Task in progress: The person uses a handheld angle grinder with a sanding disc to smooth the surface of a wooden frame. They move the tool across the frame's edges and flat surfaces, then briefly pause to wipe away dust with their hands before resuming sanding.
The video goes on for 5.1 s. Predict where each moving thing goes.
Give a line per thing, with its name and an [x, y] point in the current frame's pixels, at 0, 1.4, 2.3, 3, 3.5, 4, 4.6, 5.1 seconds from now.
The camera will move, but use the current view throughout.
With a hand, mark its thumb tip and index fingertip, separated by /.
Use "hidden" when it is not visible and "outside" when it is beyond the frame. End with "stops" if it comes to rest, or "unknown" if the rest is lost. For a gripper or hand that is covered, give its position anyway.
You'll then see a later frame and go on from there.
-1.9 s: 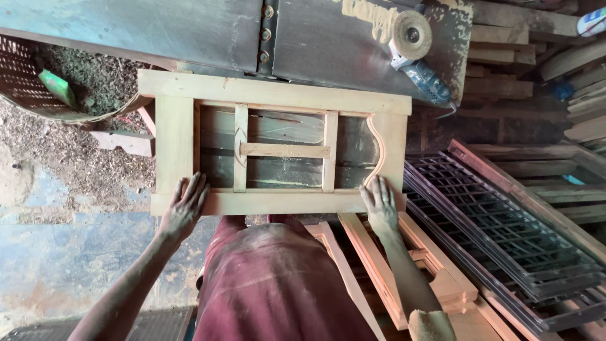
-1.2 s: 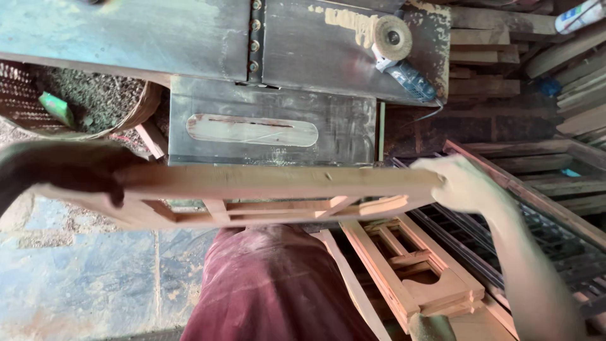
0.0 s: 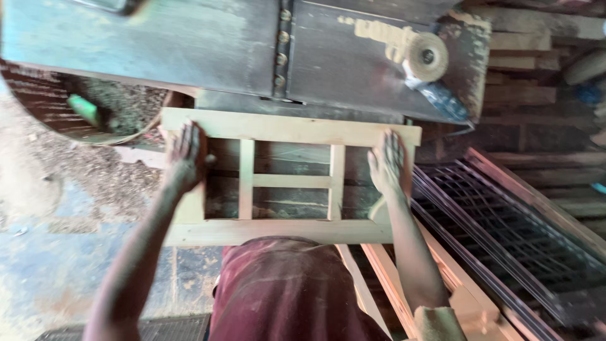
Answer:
pale wooden frame with crossbars: [289, 180] [287, 175] [275, 191] [275, 191] [275, 191] [275, 191] [277, 191] [279, 189]
left hand: [213, 158]/[194, 128] [243, 242]/[236, 214] [255, 194]/[241, 168] [250, 209]/[237, 184] [257, 178]/[239, 153] [251, 205]/[232, 180] [248, 226]/[229, 212] [250, 222]/[236, 208]
right hand: [372, 151]/[388, 132] [335, 235]/[347, 210] [308, 185]/[325, 161] [307, 206]/[322, 183] [318, 172]/[332, 151] [319, 195]/[339, 174] [332, 235]/[347, 212] [344, 226]/[353, 214]

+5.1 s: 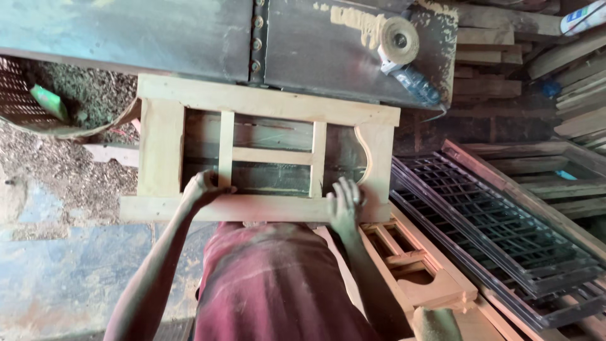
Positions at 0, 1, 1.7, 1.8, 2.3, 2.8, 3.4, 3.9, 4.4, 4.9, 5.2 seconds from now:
angle grinder with red sanding disc: [405, 66] [445, 97] [346, 246] [328, 249] [261, 220] [231, 162] [218, 150] [220, 153] [225, 178] [234, 178] [238, 176]
left hand: [236, 190]/[222, 178] [288, 218]/[293, 200] [301, 246]/[296, 238] [283, 244]/[277, 242] [227, 216]/[222, 216] [214, 166]/[212, 155] [217, 160]/[208, 148] [208, 152]/[200, 145] [208, 175]/[206, 173] [212, 177]/[203, 175] [207, 165]/[200, 159]
right hand: [330, 192]/[339, 182] [434, 127]/[455, 122] [364, 282]/[344, 262] [361, 287]/[339, 246] [310, 281]/[305, 214] [258, 195]/[262, 204] [250, 185]/[253, 192] [243, 182]/[246, 190] [246, 208]/[247, 214] [245, 209]/[248, 211] [243, 195]/[247, 203]

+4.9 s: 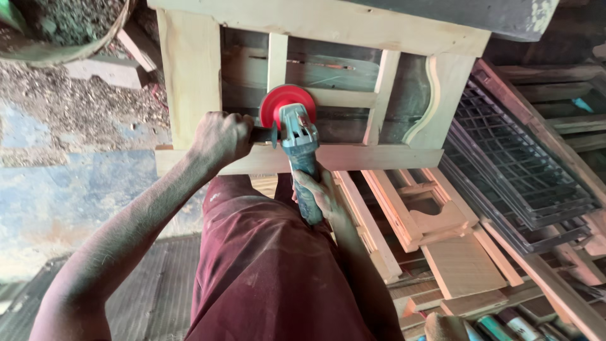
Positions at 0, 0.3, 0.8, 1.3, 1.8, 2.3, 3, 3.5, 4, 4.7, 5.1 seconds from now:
angle grinder with red sanding disc: [299, 147] [297, 136] [297, 124] [290, 155] [316, 151] [350, 150] [386, 149] [403, 121] [403, 124] [392, 197] [386, 208]
left hand: [252, 131]/[242, 129] [246, 116]/[237, 109] [238, 95]/[233, 90] [240, 138]/[232, 133] [272, 131]/[262, 130] [306, 136]/[297, 133] [340, 134]/[332, 133] [363, 99]/[352, 101] [359, 104]/[352, 105] [352, 177]/[348, 175] [345, 198]/[341, 193]
right hand: [296, 172]/[295, 171] [295, 157]/[295, 163] [296, 149]/[296, 157] [290, 181]/[287, 178] [318, 176]/[315, 177] [356, 173]/[351, 172] [393, 172]/[386, 172] [409, 139]/[401, 146] [410, 146]/[402, 149] [397, 219]/[390, 219] [391, 234]/[383, 227]

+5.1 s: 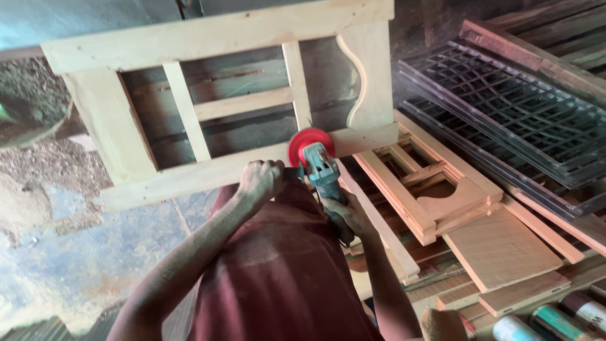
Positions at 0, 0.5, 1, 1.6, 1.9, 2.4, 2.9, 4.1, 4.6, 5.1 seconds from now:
angle grinder with red sanding disc: [322, 175] [275, 193] [227, 206] [201, 166] [204, 165] [217, 215] [208, 209] [182, 124] [202, 154] [208, 148]
left hand: [280, 175]/[276, 172] [230, 203]/[225, 200] [182, 213]/[180, 210] [160, 167]/[151, 163] [161, 164]/[154, 164] [170, 223]/[167, 219] [168, 209]/[160, 209] [140, 122]/[130, 130] [159, 157]/[153, 148] [161, 154]/[158, 154]
right hand: [325, 200]/[321, 196] [279, 223]/[282, 216] [225, 236]/[233, 231] [194, 194]/[205, 192] [197, 194]/[210, 193] [216, 246]/[224, 243] [206, 241]/[215, 235] [171, 151]/[187, 158] [192, 181]/[205, 183] [206, 175]/[217, 176]

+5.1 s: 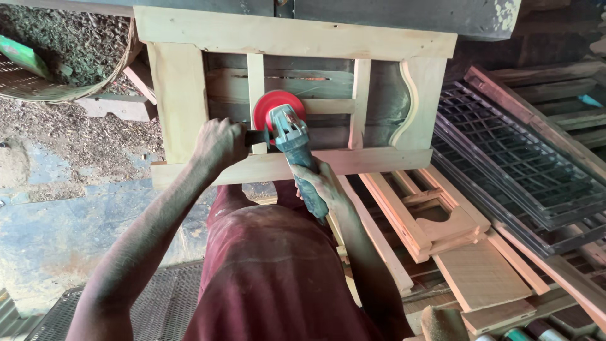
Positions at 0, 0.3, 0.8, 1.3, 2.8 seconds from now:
angle grinder with red sanding disc: [293, 143] [325, 146] [363, 144] [366, 107] [373, 180]
left hand: [243, 140]/[238, 138] [276, 137]/[278, 135] [316, 135]/[311, 137] [318, 94]/[311, 96] [329, 259]/[340, 250]
right hand: [295, 168]/[296, 170] [326, 169]/[324, 171] [367, 163]/[362, 166] [370, 125]/[363, 130] [340, 221]/[347, 209]

